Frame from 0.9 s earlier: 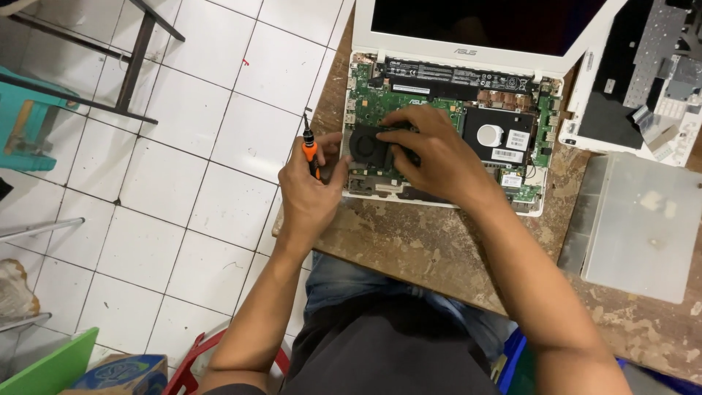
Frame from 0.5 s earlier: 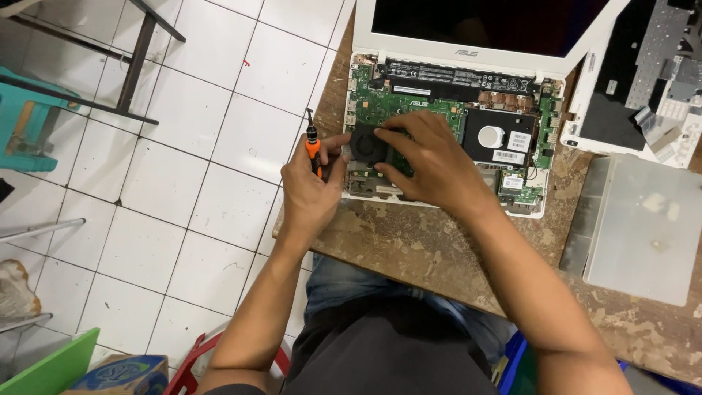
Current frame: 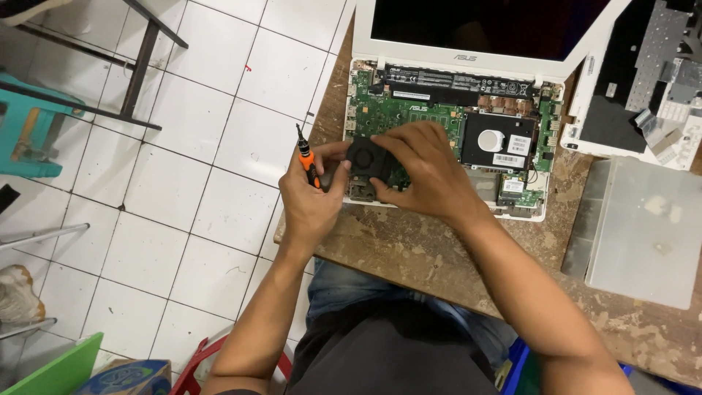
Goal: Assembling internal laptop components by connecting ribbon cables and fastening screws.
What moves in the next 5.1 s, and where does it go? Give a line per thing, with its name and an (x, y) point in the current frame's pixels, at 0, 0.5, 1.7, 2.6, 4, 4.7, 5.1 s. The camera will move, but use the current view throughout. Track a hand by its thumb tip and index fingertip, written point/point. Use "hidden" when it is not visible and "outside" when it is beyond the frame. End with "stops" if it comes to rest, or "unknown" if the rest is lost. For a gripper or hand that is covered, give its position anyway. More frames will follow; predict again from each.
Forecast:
orange and black screwdriver: (307, 159) (301, 158) (310, 157) (314, 162) (396, 172) (380, 173) (371, 178)
left hand: (350, 159)/(338, 163) (340, 160)/(335, 156) (344, 164)/(333, 143) (316, 166)/(334, 171) (369, 194)/(361, 165) (366, 191)/(362, 166) (361, 193)/(360, 165)
right hand: (374, 179)/(374, 143) (375, 174)/(376, 139) (379, 173)/(374, 158) (382, 177)/(380, 170) (393, 175)/(421, 140) (377, 178)/(393, 152) (373, 184)/(371, 171)

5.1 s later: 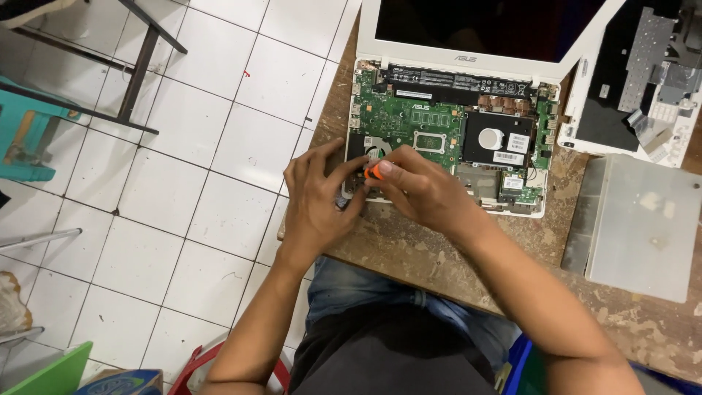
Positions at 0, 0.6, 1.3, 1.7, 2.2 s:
left hand: (365, 189)/(365, 161) (325, 187)/(351, 147) (333, 174)/(348, 160) (336, 175)/(354, 161) (337, 171)/(354, 159)
right hand: (377, 179)/(378, 164) (370, 184)/(363, 164) (382, 176)/(374, 159) (375, 178)/(370, 166) (379, 180)/(375, 165)

